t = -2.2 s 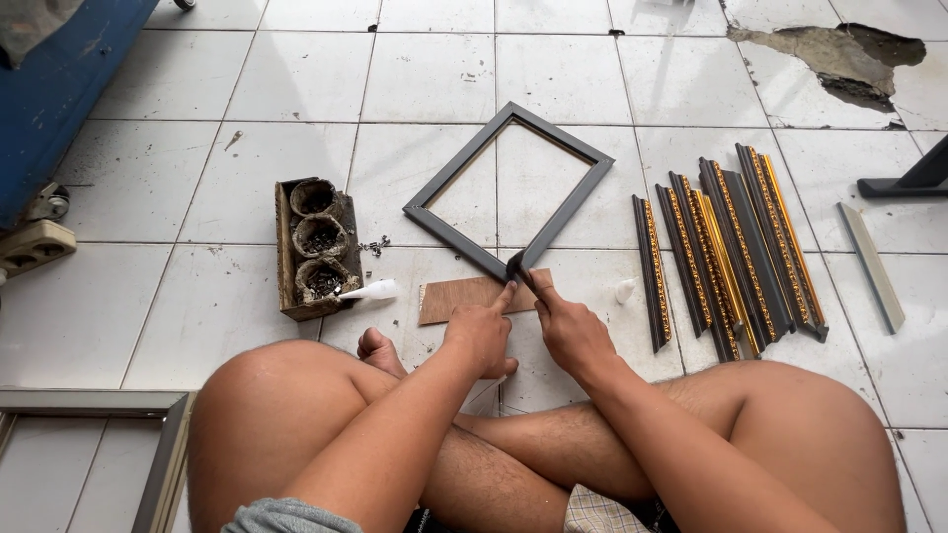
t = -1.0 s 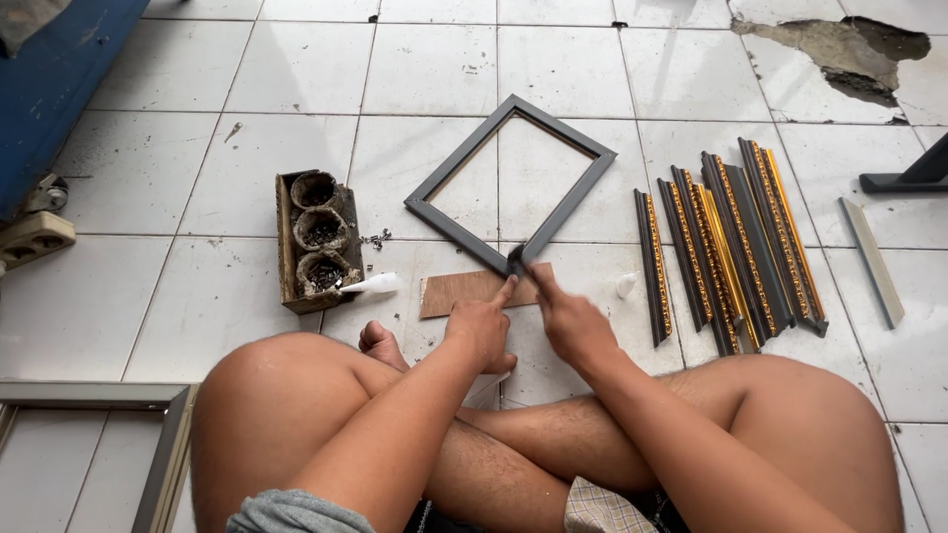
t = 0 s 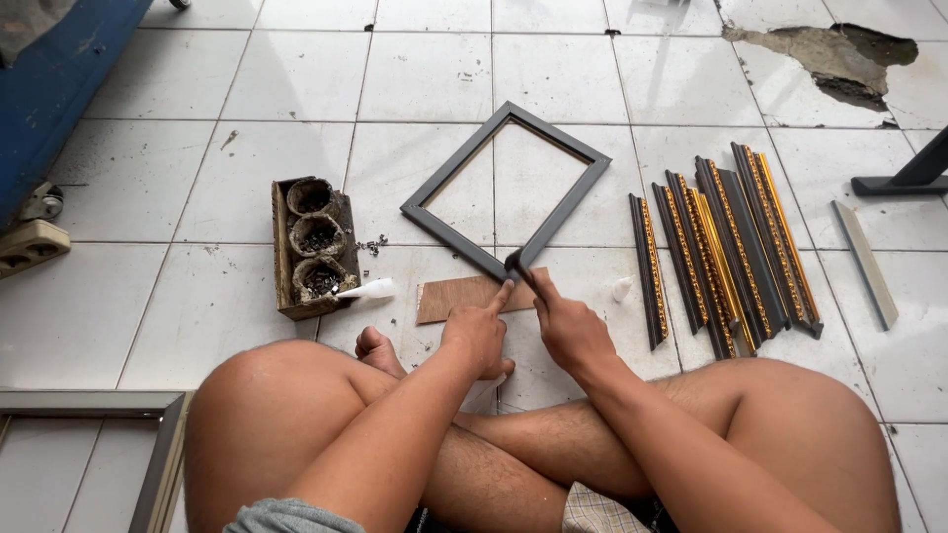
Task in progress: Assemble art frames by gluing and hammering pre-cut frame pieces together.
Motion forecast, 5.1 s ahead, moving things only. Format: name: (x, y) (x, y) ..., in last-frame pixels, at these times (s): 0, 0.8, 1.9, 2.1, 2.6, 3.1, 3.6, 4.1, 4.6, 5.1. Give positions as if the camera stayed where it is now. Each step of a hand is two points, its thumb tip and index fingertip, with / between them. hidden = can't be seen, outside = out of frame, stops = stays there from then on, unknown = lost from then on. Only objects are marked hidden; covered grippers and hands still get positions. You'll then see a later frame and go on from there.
small hammer with wooden handle: (544, 303) (553, 300) (570, 296) stops
tiny metal nail: hidden hidden hidden hidden hidden (356, 246) (376, 241) (447, 276) (536, 319) (533, 329)
left hand: (508, 366)/(492, 331) (510, 368)/(494, 333) (523, 298)/(518, 300) (531, 255)/(522, 264) (512, 220)/(515, 234) (495, 185)/(508, 200) (488, 179)/(490, 195) (529, 314)/(533, 309) (532, 327)/(531, 320) (531, 337)/(531, 324)
right hand: (537, 299)/(529, 273) (551, 294)/(550, 273) (561, 292)/(562, 285) (536, 301)/(538, 307) (421, 271)/(418, 266) (359, 252)/(356, 240) (380, 238)/(381, 234) (561, 316)/(563, 320) (540, 312)/(534, 311) (537, 327)/(533, 323)

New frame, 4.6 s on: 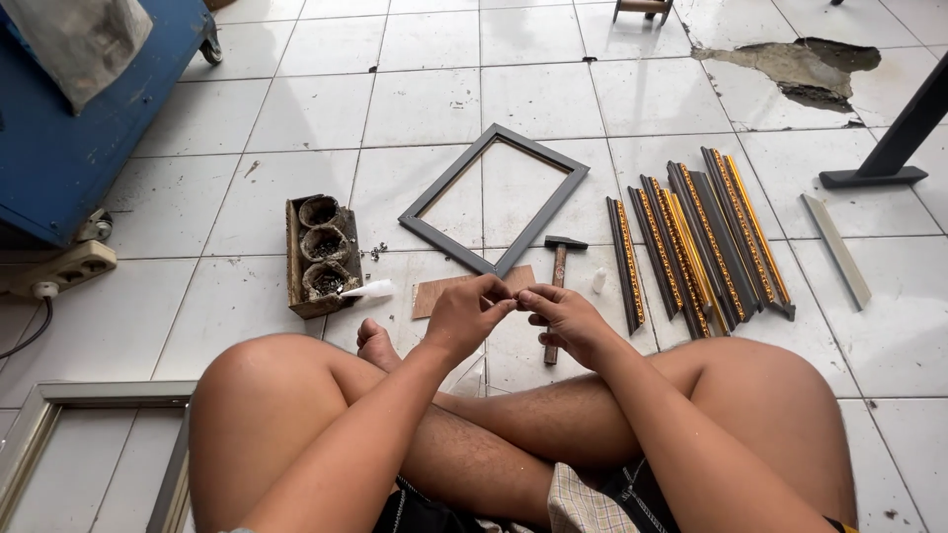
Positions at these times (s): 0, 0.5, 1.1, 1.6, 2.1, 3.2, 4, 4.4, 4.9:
tiny metal nail: (515, 299) (512, 307) (494, 264) (498, 250) (499, 250) (494, 268) stops
left hand: (511, 304)/(510, 299) (510, 313)/(509, 302) (486, 265)/(487, 262) (490, 248)/(494, 246) (494, 251)/(501, 241) (491, 313)/(494, 285) (503, 309)/(494, 284) stops
right hand: (518, 292)/(515, 294) (515, 305)/(515, 305) (494, 258)/(494, 266) (498, 248)/(501, 254) (498, 247)/(503, 243) (500, 267)/(496, 261) (501, 268)/(496, 261) (501, 267)/(496, 260) (519, 273)/(516, 262)

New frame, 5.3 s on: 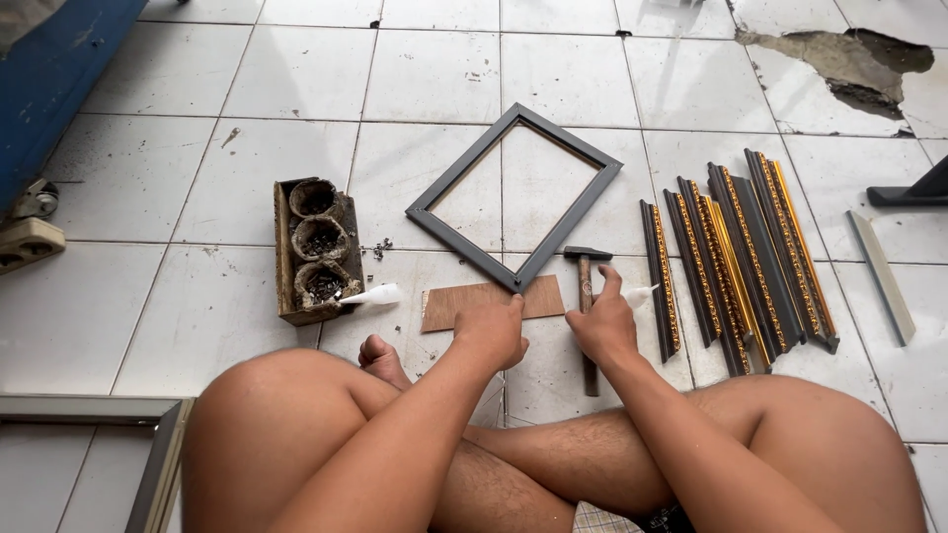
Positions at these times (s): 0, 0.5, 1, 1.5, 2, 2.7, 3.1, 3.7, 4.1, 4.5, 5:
small hammer with wooden handle: (587, 315) (590, 303) (564, 304) (555, 312) (552, 312) (549, 315) (552, 315) (562, 304) (554, 314) (554, 314) (597, 313)
right hand: (577, 318)/(606, 270) (576, 300)/(578, 292) (554, 300)/(544, 259) (548, 308)/(531, 273) (548, 311)/(529, 274) (544, 315)/(525, 279) (549, 314)/(529, 277) (552, 299)/(543, 254) (551, 311)/(538, 270) (549, 314)/(534, 276) (587, 324)/(607, 283)

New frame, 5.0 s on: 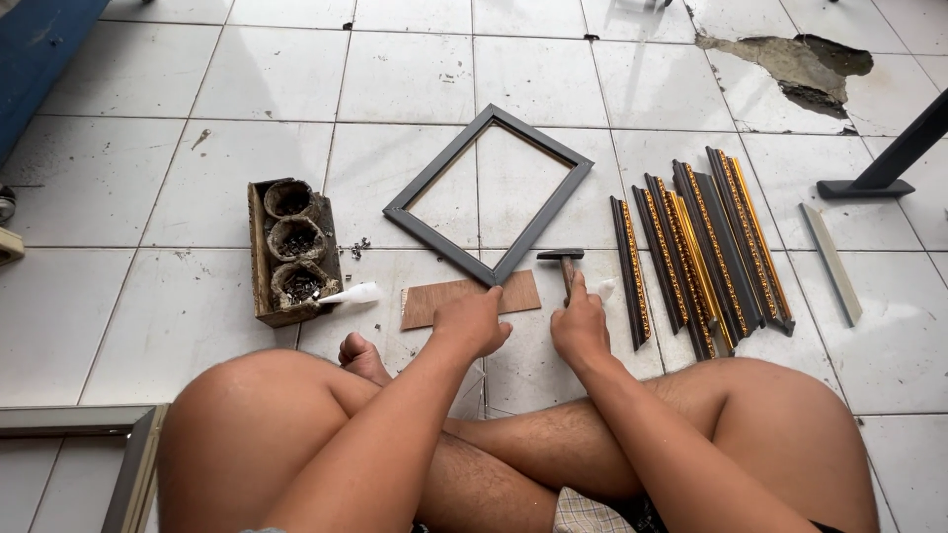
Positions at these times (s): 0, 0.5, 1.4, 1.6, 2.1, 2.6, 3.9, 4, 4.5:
grey picture frame with gold inner trim: (489, 194) (491, 185) (514, 167) (521, 163) (502, 169) (582, 177) (532, 198) (531, 199) (486, 174)
left hand: (504, 325)/(495, 293) (483, 293)/(482, 268) (520, 280)/(520, 261) (520, 257)/(502, 255) (519, 252)/(510, 271) (496, 240)/(495, 253) (458, 231)/(444, 240) (465, 237)/(442, 235) (545, 240)/(510, 273)
right hand: (562, 314)/(580, 275) (531, 286)/(543, 279) (518, 260)/(513, 279) (550, 246)/(532, 271) (529, 248)/(523, 288) (573, 222)/(568, 227) (598, 226)/(579, 229) (594, 230)/(580, 236) (570, 219)/(534, 236)

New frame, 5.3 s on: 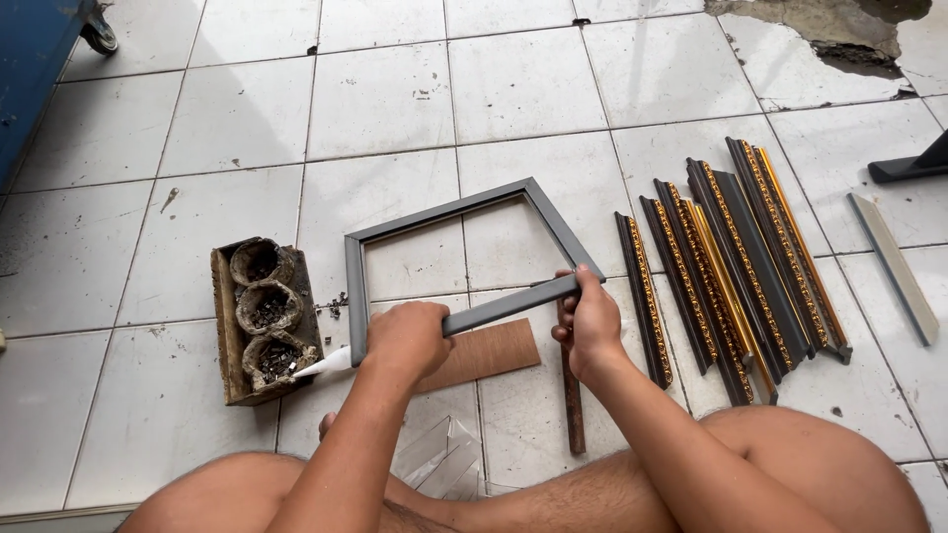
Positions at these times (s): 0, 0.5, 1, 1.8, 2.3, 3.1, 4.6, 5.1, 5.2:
grey picture frame with gold inner trim: (462, 266) (485, 207) (383, 163) (343, 191) (287, 154) (260, 169) (226, 197) (186, 212) (196, 212)
left hand: (440, 340)/(448, 328) (459, 287)/(449, 281) (318, 248)/(381, 269) (402, 242)/(400, 262) (372, 222)/(387, 238) (396, 245)/(397, 253) unknown
right hand: (583, 269)/(558, 279) (658, 255)/(556, 238) (474, 326)/(453, 322) (438, 264)/(453, 278) (403, 203)/(416, 193) (440, 278)/(450, 247) (310, 236)/(288, 222) (279, 224)/(177, 241) (284, 227)/(184, 244)

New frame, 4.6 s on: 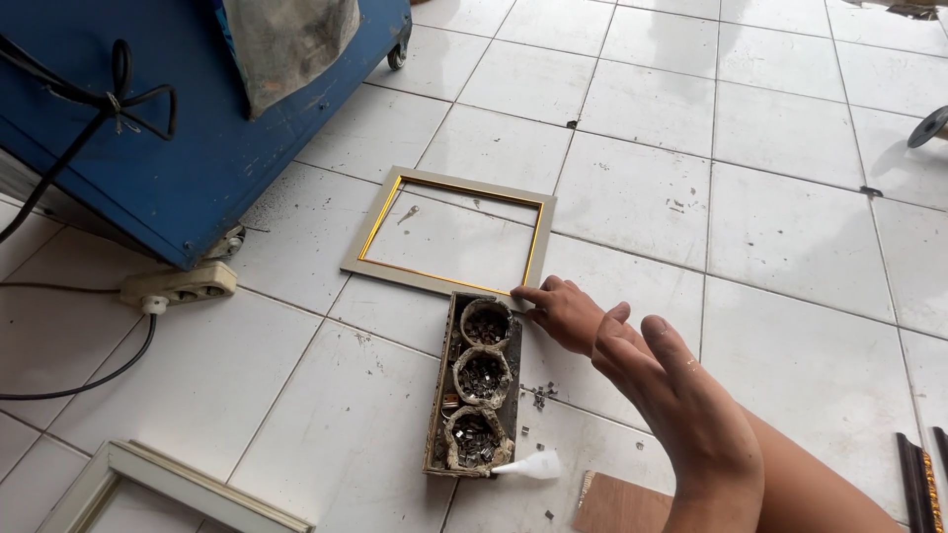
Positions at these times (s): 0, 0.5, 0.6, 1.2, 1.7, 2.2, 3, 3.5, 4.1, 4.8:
grey picture frame with gold inner trim: (452, 235) (454, 257) stops
thin plywood piece: (644, 512) (644, 512) (644, 512) (644, 512) (644, 512) (651, 512) outside outside outside outside
right hand: (529, 312)/(512, 289) (610, 344)/(522, 330) (604, 344)/(523, 334) outside outside outside outside outside outside outside

